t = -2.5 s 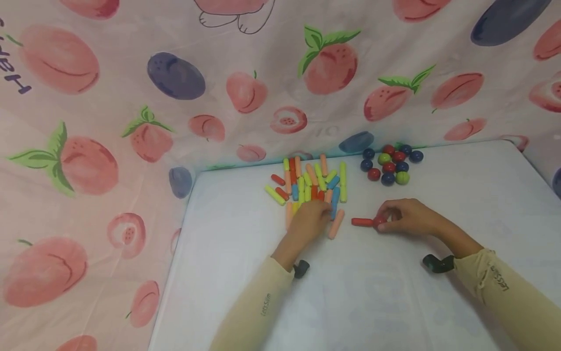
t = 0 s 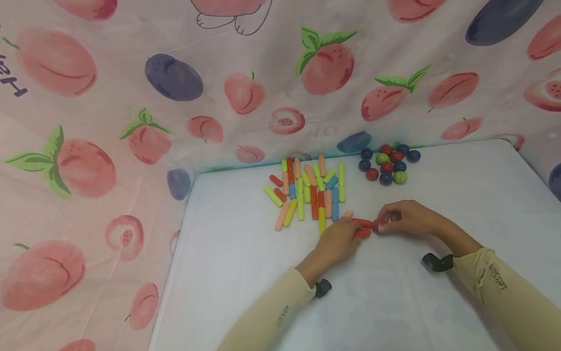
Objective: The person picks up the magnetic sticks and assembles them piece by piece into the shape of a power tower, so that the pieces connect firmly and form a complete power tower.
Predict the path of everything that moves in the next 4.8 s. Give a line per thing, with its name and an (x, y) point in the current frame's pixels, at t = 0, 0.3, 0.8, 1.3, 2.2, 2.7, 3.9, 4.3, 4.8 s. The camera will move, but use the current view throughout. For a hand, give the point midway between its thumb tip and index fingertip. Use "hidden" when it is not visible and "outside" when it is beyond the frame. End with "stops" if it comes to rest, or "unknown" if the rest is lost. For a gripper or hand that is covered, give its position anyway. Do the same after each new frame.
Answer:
red magnetic ball: (379, 225) (379, 226) (381, 228) (390, 229) (399, 228) (399, 228) (362, 218) (361, 223) (338, 239)
short red magnetic stick: (363, 223) (364, 223) (364, 225) (372, 226) (380, 226) (380, 226) (361, 235) (362, 241) (352, 254)
short red magnetic stick: (363, 234) (365, 233) (368, 238) (376, 238) (385, 238) (385, 238) (374, 233) (373, 235) (355, 241)
red magnetic ball: (372, 175) (372, 175) (372, 175) (372, 175) (373, 179) (361, 206) (361, 250) (364, 258) (368, 267)
left hand: (363, 234) (366, 233) (356, 227) (346, 214) (377, 178) (365, 210) (360, 231) (363, 223) (344, 243)
right hand: (379, 227) (379, 228) (381, 230) (388, 229) (398, 230) (397, 229) (388, 224) (399, 189) (399, 191)

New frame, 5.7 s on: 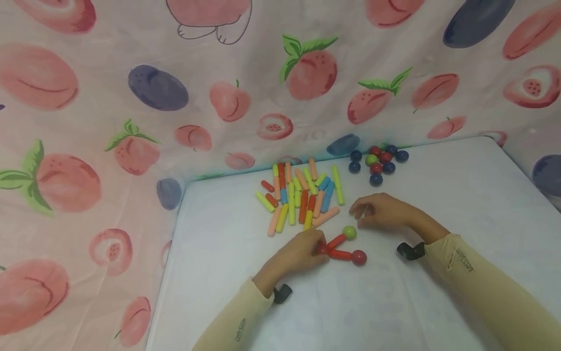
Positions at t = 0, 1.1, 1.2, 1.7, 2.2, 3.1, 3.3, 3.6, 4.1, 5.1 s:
red magnetic ball: (323, 250) (321, 254) (323, 253) (322, 253) (324, 252) (338, 232) (338, 232) (337, 232) (337, 232) (339, 226)
short red magnetic stick: (336, 242) (334, 245) (333, 244) (333, 244) (335, 242) (356, 235) stops
red magnetic ball: (359, 257) (358, 257) (359, 255) (360, 264) (361, 262) (355, 264) (355, 265) (355, 265) (355, 265) (345, 255)
green magnetic ball: (350, 233) (345, 233) (345, 231) (343, 230) (345, 229) (373, 237) stops
short yellow-green magnetic stick: (340, 195) (358, 222) (360, 233) (353, 244) (352, 245) (365, 251) (364, 251) (364, 251) (365, 251) (359, 251)
short red magnetic stick: (302, 215) (302, 215) (302, 215) (302, 215) (302, 215) (302, 215) (302, 215) (303, 215) (305, 209) (342, 253)
left hand: (328, 253) (327, 257) (328, 257) (329, 257) (330, 255) (301, 223) (301, 216) (304, 210) (308, 216) (351, 257)
right hand: (353, 217) (357, 216) (360, 227) (353, 241) (351, 233) (369, 237) (370, 237) (370, 237) (370, 238) (370, 243)

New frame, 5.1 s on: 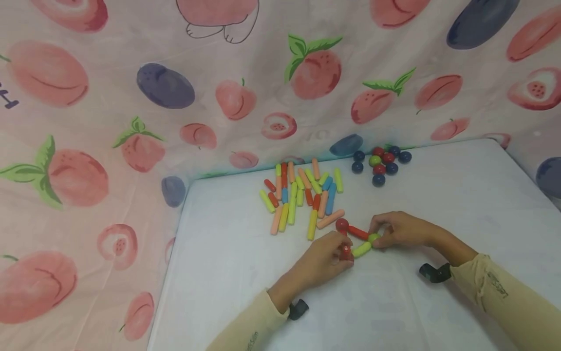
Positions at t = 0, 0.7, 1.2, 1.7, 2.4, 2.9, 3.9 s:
red magnetic ball: (342, 225) (362, 233) (373, 238) (373, 238) (374, 238) (380, 261) (362, 264)
short red magnetic stick: hidden (347, 240) (355, 231) (355, 231) (358, 230) (369, 243) (373, 250)
short red magnetic stick: (359, 233) (365, 250) (360, 248) (359, 248) (358, 245) (361, 258) (354, 248)
red magnetic ball: (347, 254) (332, 242) (339, 223) (340, 223) (343, 218) (359, 228) (384, 235)
green magnetic ball: (374, 239) (366, 269) (345, 258) (345, 258) (341, 252) (344, 254) (346, 233)
short yellow-green magnetic stick: (361, 250) (350, 257) (342, 240) (342, 240) (342, 233) (350, 240) (365, 236)
short red magnetic stick: (345, 252) (332, 236) (343, 215) (343, 215) (347, 210) (365, 221) (390, 233)
short red magnetic stick: (316, 202) (316, 202) (317, 201) (323, 216) (334, 241) (342, 249) (347, 224)
left hand: (354, 256) (340, 236) (316, 203) (318, 207) (336, 241) (346, 251) (332, 209)
right hand: (372, 242) (362, 235) (370, 241) (371, 241) (371, 241) (381, 252) (381, 239)

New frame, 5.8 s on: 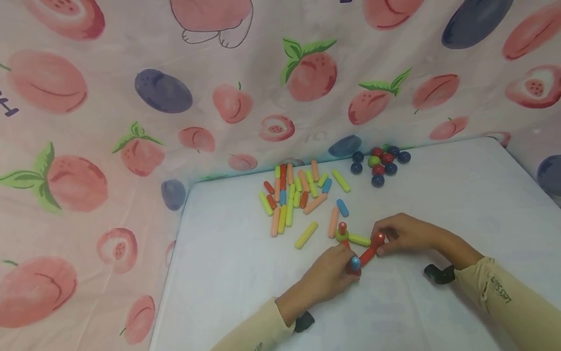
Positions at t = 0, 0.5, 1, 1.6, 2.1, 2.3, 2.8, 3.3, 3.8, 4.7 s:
red magnetic ball: (356, 270) (329, 260) (327, 245) (331, 239) (338, 232) (343, 235) (342, 235) (345, 231) (352, 231) (372, 242)
short red magnetic stick: (367, 255) (347, 262) (343, 259) (345, 252) (343, 247) (343, 250) (343, 247) (342, 244) (343, 242) (355, 242)
short red magnetic stick: (345, 244) (337, 245) (344, 240) (344, 233) (356, 238) (358, 245) (358, 245) (358, 243) (359, 245) (367, 255)
red magnetic ball: (377, 242) (367, 263) (359, 271) (356, 264) (349, 268) (342, 270) hidden hidden hidden (338, 238)
green magnetic ball: (341, 235) (341, 233) (359, 236) (363, 234) (374, 246) (373, 258) (375, 258) (373, 259) (369, 265) (356, 275)
short yellow-green magnetic stick: (359, 240) (354, 246) (359, 250) (360, 253) (361, 256) (357, 262) (360, 262) (355, 260) (350, 260) (345, 252)
short red magnetic stick: (380, 238) (368, 255) (361, 263) hidden hidden hidden hidden hidden hidden (336, 233)
short red magnetic stick: (343, 228) (343, 225) (361, 228) (369, 233) (377, 237) (377, 250) (378, 251) (376, 251) hidden hidden
short blue magnetic stick: (356, 263) (330, 255) (328, 238) (329, 229) (340, 224) (344, 227) (344, 227) (348, 223) (354, 223) (377, 237)
dark blue magnetic ball: (378, 180) (376, 181) (372, 195) (360, 247) (338, 266) (333, 267) (342, 265) (335, 257) (328, 248) (334, 224)
dark blue magnetic ball: (390, 169) (390, 169) (390, 169) (390, 169) (390, 169) (390, 170) (388, 174) (377, 212) (373, 255) (356, 263)
left hand: (358, 270) (338, 261) (333, 246) (346, 255) (351, 268) (343, 271) (346, 269) (344, 260) (340, 250) (340, 252)
right hand: (376, 249) (377, 186) (372, 197) (357, 248) (386, 189) (393, 174) (389, 174) (376, 214) (373, 258) (370, 246)

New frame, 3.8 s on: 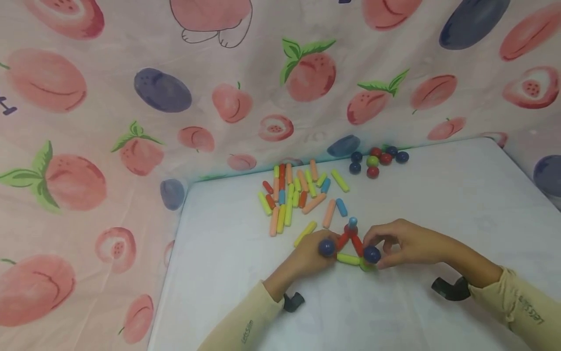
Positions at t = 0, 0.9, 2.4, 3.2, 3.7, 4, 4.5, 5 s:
red magnetic ball: (351, 230) (371, 241) (366, 268) (368, 267) stops
short red magnetic stick: (342, 242) (353, 241) (359, 248) (360, 246) (360, 245) (360, 245) (360, 245) hidden
short red magnetic stick: (358, 245) (366, 254) (349, 260) (350, 260) (352, 260) stops
red magnetic ball: hidden (336, 238) (354, 230) stops
green magnetic ball: (367, 264) (354, 274) hidden (331, 256) (332, 257) (333, 258) (333, 258) hidden
short yellow-green magnetic stick: (348, 259) (343, 252) (343, 242) (344, 242) (345, 241) (345, 242) (345, 242) hidden
short red magnetic stick: hidden (335, 232) (356, 223) stops
short blue magnetic stick: (352, 222) (376, 236) (369, 261) (370, 262) stops
dark blue magnetic ball: (327, 248) (332, 223) (357, 214) stops
dark blue magnetic ball: (372, 254) (355, 262) (328, 240) (331, 242) (333, 244) (334, 246) (334, 246) hidden
red magnetic ball: (373, 172) (373, 172) (370, 216) (374, 254) (377, 252) (379, 251) stops
long yellow magnetic stick: (305, 233) (305, 233) (305, 233) (305, 233) (305, 233) (312, 223) (313, 221) (363, 244)
left hand: (339, 249) (338, 251) (336, 253) (336, 253) (338, 255) (321, 239) (318, 224) (363, 246)
right hand: (371, 258) (368, 246) (369, 219) (373, 256) (375, 256) stops

